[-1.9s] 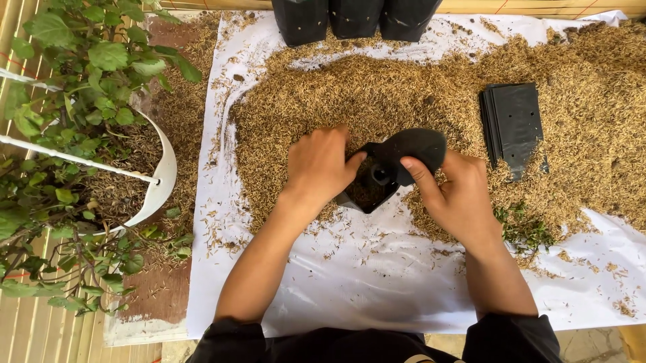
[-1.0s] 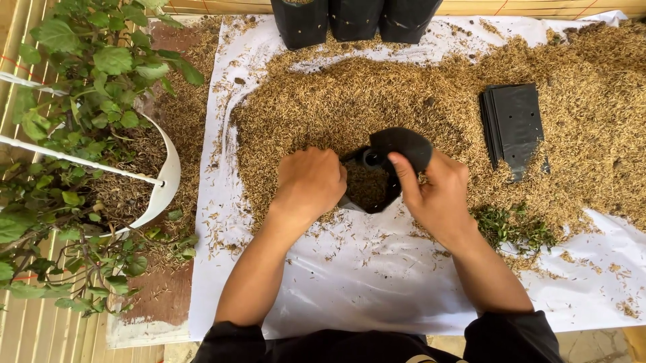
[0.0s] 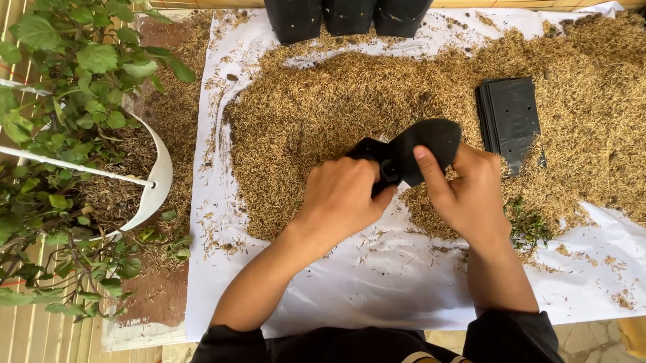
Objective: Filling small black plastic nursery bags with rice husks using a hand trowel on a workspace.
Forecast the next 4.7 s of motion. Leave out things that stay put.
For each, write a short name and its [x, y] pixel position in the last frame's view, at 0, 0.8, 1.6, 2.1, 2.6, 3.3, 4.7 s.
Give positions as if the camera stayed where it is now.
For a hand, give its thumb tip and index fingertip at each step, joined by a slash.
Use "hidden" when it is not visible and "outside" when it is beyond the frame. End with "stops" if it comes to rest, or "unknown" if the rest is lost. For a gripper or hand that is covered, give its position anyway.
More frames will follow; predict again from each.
black hand trowel: [420, 149] [415, 145] [400, 149] [394, 155] [391, 162] [396, 159] [405, 142]
open black plastic nursery bag: [373, 167] [367, 158] [365, 179] [363, 179] [357, 182] [361, 179] [366, 177]
left hand: [388, 193]/[370, 194] [379, 189]/[376, 198] [346, 154]/[345, 150] [351, 160]/[346, 154] [335, 194]/[320, 190] [349, 161]/[337, 154] [342, 157]/[338, 162]
right hand: [423, 150]/[426, 173] [413, 147]/[418, 174] [398, 154]/[401, 173] [390, 159]/[392, 172] [387, 167]/[386, 175] [390, 163]/[394, 175] [399, 148]/[401, 154]

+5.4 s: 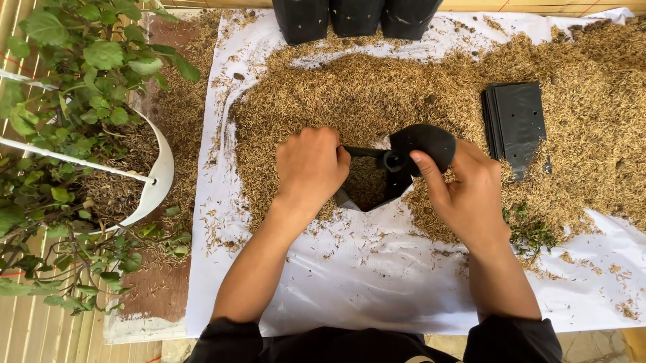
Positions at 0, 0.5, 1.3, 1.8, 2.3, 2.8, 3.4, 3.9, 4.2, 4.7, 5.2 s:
black hand trowel: [418, 147] [419, 152] [415, 150] [411, 154] [395, 161] [389, 161] [398, 152] [392, 162] [384, 156] [381, 157] [390, 150]
open black plastic nursery bag: [370, 180] [378, 170] [371, 161] [369, 160] [367, 178] stops
left hand: [337, 155]/[332, 161] [380, 207]/[367, 204] [372, 194]/[373, 204] [370, 199]/[375, 203] [347, 202]/[350, 203] [344, 202]/[359, 204] [326, 200]/[336, 188] [331, 206]/[336, 188] [332, 210]/[334, 194] [333, 208]/[332, 193] [336, 207]/[335, 188]
right hand: [411, 152]/[416, 160] [418, 159]/[426, 174] [410, 157]/[419, 170] [406, 161]/[411, 174] [390, 168]/[390, 171] [381, 174]/[382, 171] [390, 156]/[392, 159] [389, 168]/[387, 166] [384, 159]/[382, 152] [379, 165]/[381, 157] [385, 155]/[386, 152]

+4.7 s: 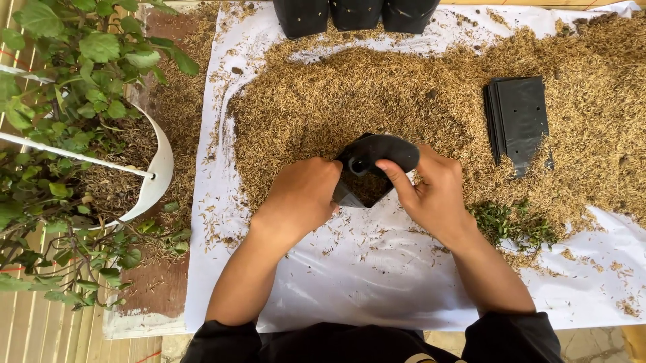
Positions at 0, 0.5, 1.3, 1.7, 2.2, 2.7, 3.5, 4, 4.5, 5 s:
black hand trowel: [382, 153] [390, 146] [418, 146] [465, 123] [449, 133] [427, 148] [417, 124] [426, 144] [401, 118] [439, 104]
open black plastic nursery bag: [364, 179] [366, 179] [368, 162] [373, 165] [373, 172] stops
left hand: [332, 204]/[332, 189] [335, 203]/[334, 184] [372, 201]/[376, 200] [374, 209]/[374, 190] [362, 202]/[345, 174] [356, 211]/[339, 173] [351, 210]/[333, 178] [351, 211]/[333, 182] [339, 210]/[333, 169] [348, 212]/[331, 184]
right hand: [379, 161]/[382, 153] [385, 151]/[387, 148] [401, 154]/[409, 171] [436, 126]/[433, 116] [450, 168]/[453, 150] [456, 169]/[448, 147] [459, 139]/[447, 126] [464, 163]/[450, 139] [427, 137]/[416, 123] [462, 132]/[474, 107]

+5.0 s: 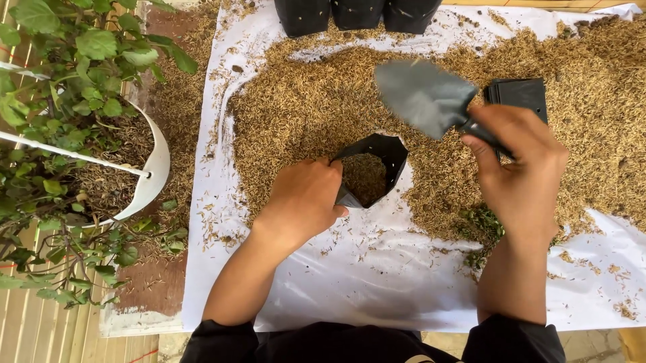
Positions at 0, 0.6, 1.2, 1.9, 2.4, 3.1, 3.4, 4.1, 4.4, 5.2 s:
black hand trowel: [439, 104] [422, 142] [399, 157] [411, 149] [405, 141] [406, 140] [420, 143] [420, 150] [405, 153] [403, 141]
left hand: [347, 212]/[330, 184] [342, 202]/[334, 209] [331, 205]/[329, 200] [357, 161]/[353, 157] [360, 159]/[356, 154] [357, 158]/[347, 163] [384, 208]/[367, 191] [364, 162]/[356, 164] [342, 167]/[332, 144] [332, 157]/[334, 155]
right hand: [462, 133]/[474, 108] [382, 191]/[380, 150] [396, 169]/[385, 152] [406, 162]/[399, 171] [397, 155]/[394, 168] [395, 149]/[391, 144] [440, 142]/[433, 127] [413, 148]/[415, 154] [402, 159]/[404, 158] [403, 144]/[401, 143]

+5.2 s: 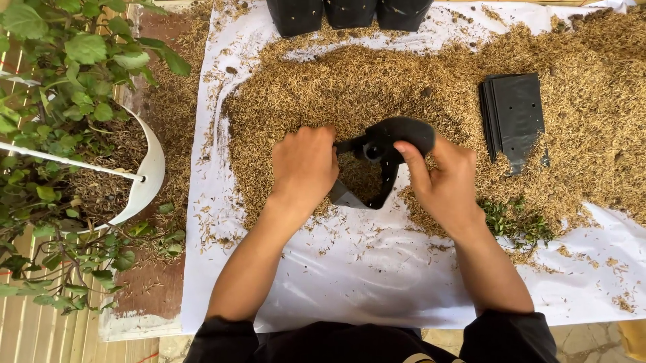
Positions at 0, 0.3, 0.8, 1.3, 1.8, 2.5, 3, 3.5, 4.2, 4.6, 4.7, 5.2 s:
black hand trowel: [397, 137] [408, 140] [414, 144] [394, 147] [390, 147] [383, 164] [435, 137] [424, 158] [374, 122] [404, 112] [401, 133] [404, 132]
open black plastic nursery bag: [363, 175] [366, 174] [363, 157] [361, 175] [360, 175] [359, 178] [363, 169] [362, 170] [363, 170] [362, 170] [362, 178] [363, 171]
left hand: [327, 155]/[329, 153] [353, 165]/[344, 160] [376, 197]/[371, 204] [323, 203]/[324, 185] [321, 208]/[324, 191] [326, 209]/[323, 188] [327, 212]/[329, 178] [329, 213]/[327, 179] [325, 213]/[329, 181] [328, 210]/[325, 180] [323, 207]/[325, 179] [329, 211]/[324, 187]
right hand: [396, 141]/[394, 140] [407, 143]/[406, 149] [409, 147]/[413, 154] [389, 151]/[392, 157] [390, 148]/[389, 154] [352, 170]/[350, 167] [448, 169]/[453, 150] [471, 178]/[451, 164] [404, 144]/[394, 133] [446, 133]/[437, 109] [454, 145]/[442, 119] [441, 146]/[432, 142]

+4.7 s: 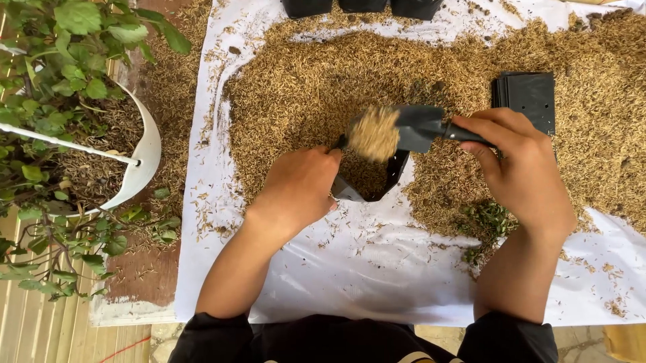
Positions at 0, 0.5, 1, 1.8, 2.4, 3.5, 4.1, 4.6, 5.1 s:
black hand trowel: [414, 128] [414, 127] [399, 109] [497, 122] [433, 161] [422, 145] [423, 145] [407, 142] [398, 142]
left hand: [327, 201]/[330, 172] [333, 205]/[329, 180] [329, 205]/[331, 176] [336, 203]/[338, 193] [340, 192]/[325, 205] [326, 199]/[334, 179] [325, 202]/[335, 177] [331, 200]/[337, 177] [327, 195]/[334, 169]
right hand: [468, 145]/[458, 117] [451, 143]/[442, 139] [437, 128]/[426, 115] [412, 153]/[422, 119] [405, 186]/[405, 159] [387, 162]/[398, 156] [415, 153]/[414, 161] [396, 146]/[395, 144] [396, 150]/[390, 140]

